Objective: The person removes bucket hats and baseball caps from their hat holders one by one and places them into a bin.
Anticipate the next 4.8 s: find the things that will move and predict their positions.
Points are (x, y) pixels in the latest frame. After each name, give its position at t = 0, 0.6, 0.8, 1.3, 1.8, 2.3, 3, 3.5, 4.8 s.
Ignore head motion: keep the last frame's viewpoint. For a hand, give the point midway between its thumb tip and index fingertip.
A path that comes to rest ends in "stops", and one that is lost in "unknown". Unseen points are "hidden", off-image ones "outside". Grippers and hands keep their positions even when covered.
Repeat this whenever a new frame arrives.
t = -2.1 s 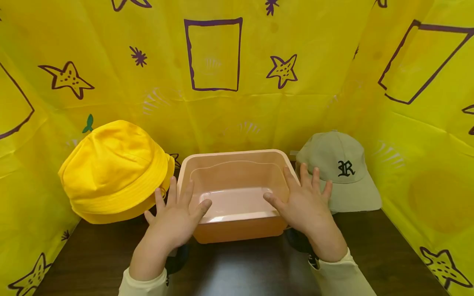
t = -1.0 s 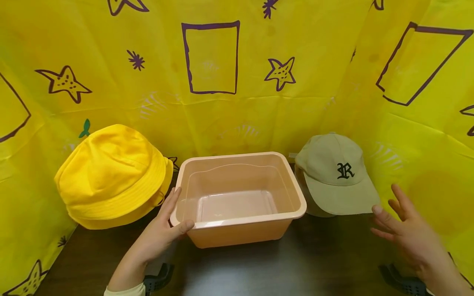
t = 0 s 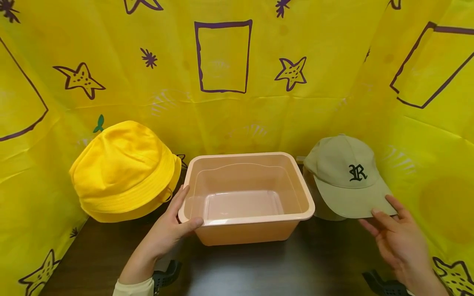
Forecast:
khaki baseball cap with letter R: (348, 175) (353, 172) (355, 168) (354, 159) (355, 150) (358, 139) (331, 146) (296, 169) hidden
right hand: (379, 203) (391, 197) (394, 192) (396, 181) (397, 172) (401, 161) (388, 142) (341, 148) unknown

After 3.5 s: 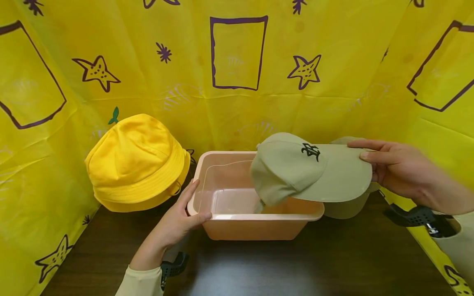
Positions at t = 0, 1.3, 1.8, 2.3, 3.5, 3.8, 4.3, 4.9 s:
khaki baseball cap with letter R: (307, 169) hidden (247, 201) (230, 200) (227, 199) (236, 202) (249, 200) (249, 200)

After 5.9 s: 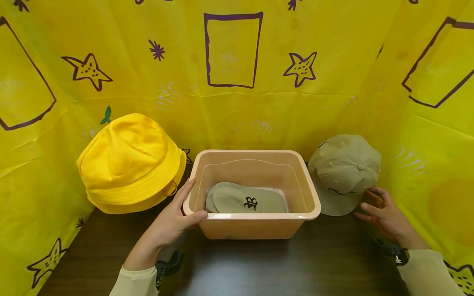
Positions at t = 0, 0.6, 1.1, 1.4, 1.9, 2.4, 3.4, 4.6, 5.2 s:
khaki Colorado baseball cap: (343, 173) (345, 176) (346, 181) (351, 182) (358, 176) (357, 173) (351, 148) (271, 173) (253, 190)
right hand: (366, 197) (361, 203) (373, 202) (384, 201) (394, 195) (394, 189) (389, 160) (294, 148) (267, 173)

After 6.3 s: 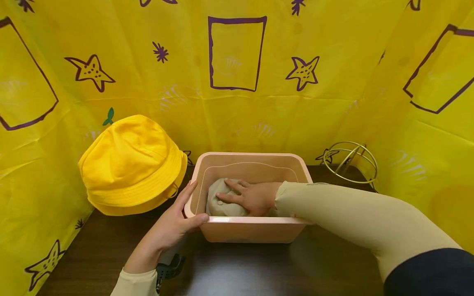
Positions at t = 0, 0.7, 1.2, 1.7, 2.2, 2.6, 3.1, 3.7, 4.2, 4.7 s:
khaki Colorado baseball cap: (231, 200) (224, 202) (224, 203) (244, 206) (255, 203) stops
peach plastic bin: (252, 197) (252, 197) (252, 197) (252, 197) (252, 197) (253, 196) (254, 196) (257, 196) (262, 198) (261, 200)
right hand: (226, 211) (219, 220) (218, 220) (220, 208) (285, 160) (303, 193) (300, 197) (304, 196) (309, 198) unknown

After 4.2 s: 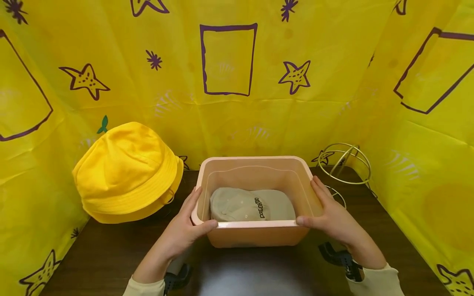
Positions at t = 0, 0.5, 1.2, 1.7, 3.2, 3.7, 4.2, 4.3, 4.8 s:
yellow bucket hat with green sprout: (127, 168) (127, 168) (127, 168) (128, 169) (114, 136) (123, 119) (158, 108) (167, 106) (216, 116)
left hand: (205, 205) (203, 207) (142, 164) (116, 146) (65, 99) (68, 78) (112, 59) (124, 58) (185, 75)

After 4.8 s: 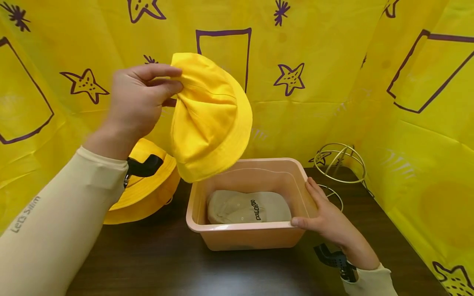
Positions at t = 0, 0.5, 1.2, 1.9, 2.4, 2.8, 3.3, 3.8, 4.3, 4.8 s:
yellow bucket hat with green sprout: (210, 117) (237, 126) (247, 154) (259, 184) (255, 197) (263, 204) (270, 205) (268, 206) stops
left hand: (179, 77) (210, 91) (234, 116) (250, 160) (255, 179) (268, 206) (268, 216) (269, 220) stops

